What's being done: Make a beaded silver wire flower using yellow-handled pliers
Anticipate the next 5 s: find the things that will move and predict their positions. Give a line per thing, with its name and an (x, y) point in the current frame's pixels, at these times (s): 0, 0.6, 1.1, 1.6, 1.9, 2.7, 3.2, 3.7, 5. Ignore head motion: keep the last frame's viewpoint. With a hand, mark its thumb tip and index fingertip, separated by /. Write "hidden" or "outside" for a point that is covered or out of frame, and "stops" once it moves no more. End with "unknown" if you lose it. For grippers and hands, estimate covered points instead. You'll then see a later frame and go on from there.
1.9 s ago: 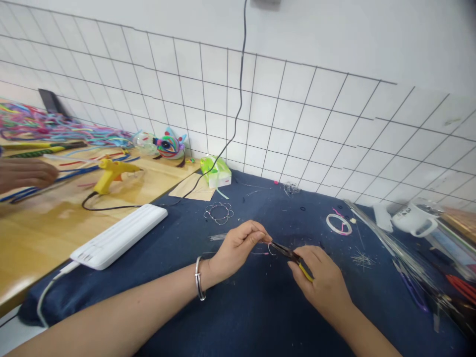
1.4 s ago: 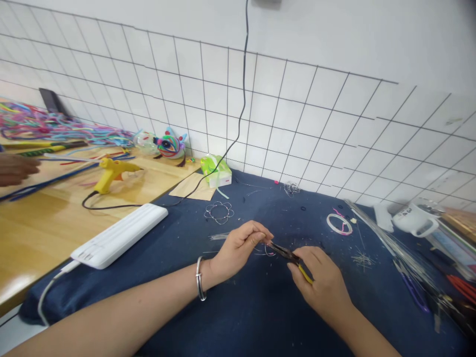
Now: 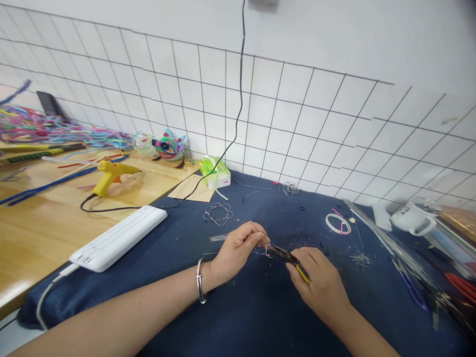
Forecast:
left hand: (263, 233)/(267, 238) (263, 236)/(270, 241) (262, 238)/(271, 241) (261, 243)/(271, 243) (261, 243)/(272, 242) (262, 243)/(272, 243) (262, 245)/(273, 242) (261, 244)/(272, 242) (263, 249)/(273, 246)

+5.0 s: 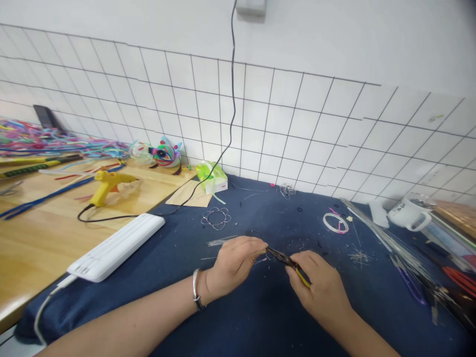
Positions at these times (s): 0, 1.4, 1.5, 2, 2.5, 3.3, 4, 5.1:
yellow-handled pliers: (290, 263) (292, 261) (292, 261) (297, 255) (286, 262) (291, 256) (295, 258) (294, 260)
silver wire loop with pink bead: (260, 257) (267, 248) (267, 250) (268, 254) (272, 270) (282, 282) (280, 281) (267, 257)
left hand: (259, 251)/(269, 248) (266, 248)/(267, 248) (267, 248)/(266, 248) (269, 249)/(267, 248) (275, 261)/(274, 260) (280, 283)/(282, 282) (281, 280)/(282, 280) (268, 253)/(269, 258)
right hand: (295, 270)/(290, 265) (295, 266)/(292, 260) (295, 266)/(292, 259) (293, 260)/(292, 253) (286, 266)/(282, 267) (285, 269)/(284, 260) (288, 268)/(287, 258) (294, 268)/(292, 257)

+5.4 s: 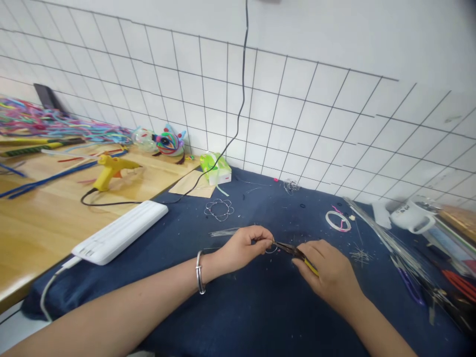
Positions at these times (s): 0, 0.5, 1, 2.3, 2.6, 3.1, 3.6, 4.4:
left hand: (271, 243)/(272, 247) (272, 244)/(274, 248) (276, 253)/(284, 247) (272, 238)/(270, 241) (271, 237)/(269, 241) (271, 238)/(270, 242) (272, 240)/(272, 242) (272, 238)/(273, 240)

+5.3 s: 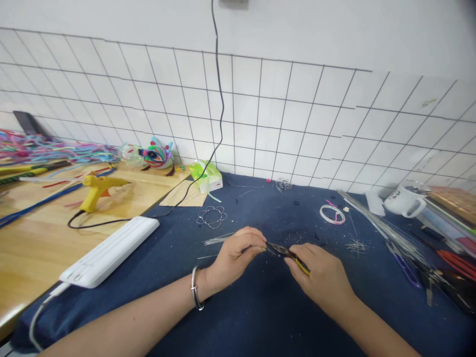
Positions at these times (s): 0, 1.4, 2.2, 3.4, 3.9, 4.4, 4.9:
silver wire loop with pink bead: (265, 248) (271, 245) (265, 248) (265, 239) (267, 237) (267, 236) (268, 233)

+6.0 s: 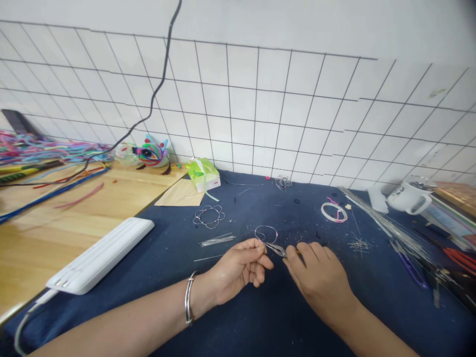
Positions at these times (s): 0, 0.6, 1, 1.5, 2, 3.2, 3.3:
yellow-handled pliers: (287, 255) (288, 256) (287, 255) (289, 255) (295, 254) (298, 251) (298, 251)
silver wire loop with pink bead: (266, 235) (265, 244) (276, 233) (278, 235) (273, 245) (272, 254) (272, 255)
left hand: (263, 248)/(264, 252) (264, 251)/(264, 255) (263, 250)/(268, 245) (261, 247)/(267, 245) (262, 247)/(268, 249) (273, 259)/(273, 262) (273, 261)/(274, 264)
right hand: (294, 262)/(288, 250) (294, 262)/(290, 252) (293, 263)/(290, 251) (294, 261)/(292, 253) (295, 258)/(291, 253) (277, 264)/(276, 276) (278, 264)/(278, 277)

